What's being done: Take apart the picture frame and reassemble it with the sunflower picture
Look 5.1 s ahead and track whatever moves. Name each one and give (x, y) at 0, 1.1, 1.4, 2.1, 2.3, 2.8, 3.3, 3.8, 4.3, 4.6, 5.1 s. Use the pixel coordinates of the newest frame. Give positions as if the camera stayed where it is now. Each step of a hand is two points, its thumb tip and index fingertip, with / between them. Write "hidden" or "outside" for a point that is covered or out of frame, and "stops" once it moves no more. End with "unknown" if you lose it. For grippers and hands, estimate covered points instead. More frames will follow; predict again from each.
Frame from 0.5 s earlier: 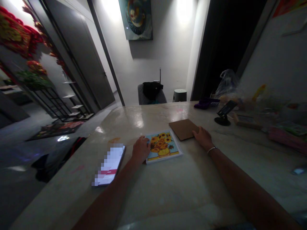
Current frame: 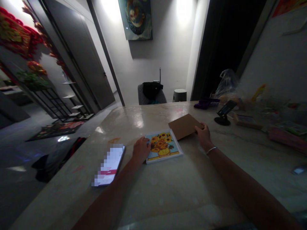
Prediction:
brown backing board with stand: (185, 127) (165, 138) (164, 138) (161, 144) (161, 144) (162, 145) (162, 145) (163, 142) stops
sunflower picture: (162, 146) (161, 154) (164, 153) hidden hidden hidden hidden hidden hidden hidden hidden
right hand: (196, 126)/(200, 122) (172, 147)/(167, 144) (176, 140)/(175, 132) (174, 153)/(173, 143) (174, 145)/(175, 143) (176, 146)/(176, 145) (176, 145)/(174, 143) (175, 148)/(173, 140) (174, 151)/(172, 139) (174, 150)/(172, 139) (174, 148)/(172, 140)

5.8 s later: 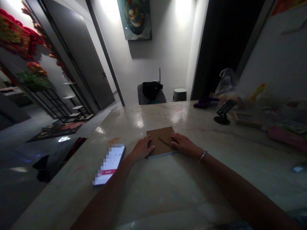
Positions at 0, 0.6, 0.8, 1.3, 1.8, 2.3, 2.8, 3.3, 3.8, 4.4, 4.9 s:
left hand: (154, 146)/(152, 139) (156, 147)/(152, 139) (157, 148)/(152, 139) (156, 151)/(151, 138) (154, 155)/(151, 139) (154, 155)/(152, 139) (153, 152)/(152, 139) (149, 144)/(150, 137) (152, 145)/(152, 139) (153, 144)/(152, 140) (147, 138)/(141, 124)
right hand: (172, 143)/(171, 137) (170, 140)/(169, 134) (170, 139)/(169, 134) (175, 140)/(171, 133) (179, 147)/(174, 134) (178, 149)/(173, 134) (178, 144)/(173, 134) (176, 135)/(172, 132) (175, 135)/(173, 129) (176, 137)/(173, 133) (180, 134)/(180, 120)

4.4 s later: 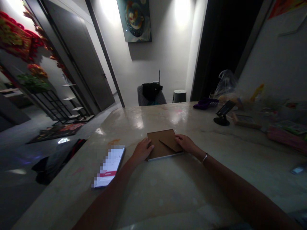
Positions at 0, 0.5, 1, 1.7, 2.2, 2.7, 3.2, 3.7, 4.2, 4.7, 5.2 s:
brown backing board with stand: (163, 143) (163, 144) (164, 144) (163, 144) (166, 136) (153, 139) hidden hidden hidden hidden hidden
white picture frame: (164, 144) (163, 145) (164, 144) (163, 145) (168, 137) (162, 137) (162, 144) stops
left hand: (153, 146)/(152, 141) (147, 140)/(141, 126) (148, 146)/(148, 131) (149, 145)/(147, 135) (158, 147)/(157, 139) (158, 145)/(163, 145) (149, 142)/(151, 139) (152, 142)/(150, 148) (147, 135)/(150, 151) (147, 135)/(151, 149) (151, 140)/(151, 140)
right hand: (176, 138)/(173, 134) (179, 135)/(180, 122) (180, 138)/(178, 125) (178, 140)/(177, 131) (183, 128)/(180, 121) (172, 140)/(164, 135) (173, 141)/(169, 139) (173, 139)/(174, 145) (179, 131)/(179, 145) (180, 131)/(178, 142) (178, 135)/(176, 137)

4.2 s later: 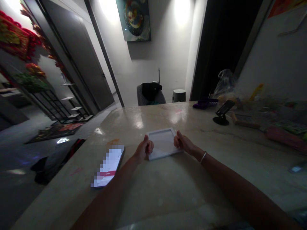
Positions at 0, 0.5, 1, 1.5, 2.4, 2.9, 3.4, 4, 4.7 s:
brown backing board with stand: hidden hidden hidden hidden (153, 147) (158, 146) (160, 144) (160, 152) (158, 152)
white picture frame: (163, 143) (163, 144) (163, 143) (165, 137) (153, 148) (158, 147) (160, 146) (160, 153) (158, 153)
left hand: (146, 135)/(149, 150) (146, 134)/(150, 149) (150, 140)/(150, 140) unknown
right hand: (179, 131)/(178, 145) (179, 130)/(177, 142) (177, 135)/(175, 136) (182, 128)/(178, 123) (171, 139)/(166, 139) (165, 155)/(162, 142) (169, 150)/(162, 140) (169, 155)/(162, 148) (167, 152)/(163, 143)

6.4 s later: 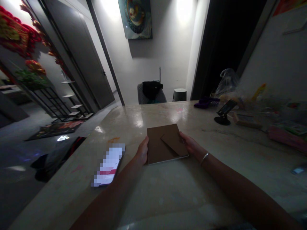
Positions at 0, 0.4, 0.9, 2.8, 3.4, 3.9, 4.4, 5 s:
brown backing board with stand: (166, 143) (165, 144) (162, 143) (160, 145) (163, 147) (159, 136) (189, 128) (182, 129)
white picture frame: (166, 144) (165, 146) hidden hidden (163, 150) (163, 151) (161, 149) (159, 147)
sunflower picture: hidden hidden hidden hidden (156, 164) (156, 164) (157, 155) (159, 145)
right hand: (178, 133)/(172, 134) (177, 135)/(172, 136) (170, 142)/(170, 135) (169, 146)/(163, 141) (171, 147)/(164, 143) (171, 140)/(166, 136) (185, 132)/(183, 131) (181, 140)/(181, 143)

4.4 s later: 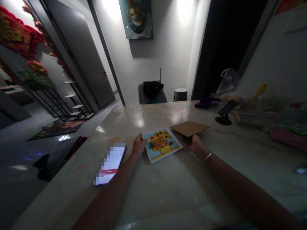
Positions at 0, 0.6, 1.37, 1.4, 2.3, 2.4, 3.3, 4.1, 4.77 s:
brown backing board with stand: (190, 128) (183, 129) (187, 127) stops
sunflower picture: (159, 155) (160, 145) stops
right hand: (186, 132)/(183, 131) (182, 140)/(182, 142) (176, 140)/(175, 139) (176, 140)/(175, 139) (173, 147)/(175, 139) (172, 147)/(174, 139) (170, 149)/(169, 141) (166, 155)/(163, 143) (165, 158)/(160, 145)

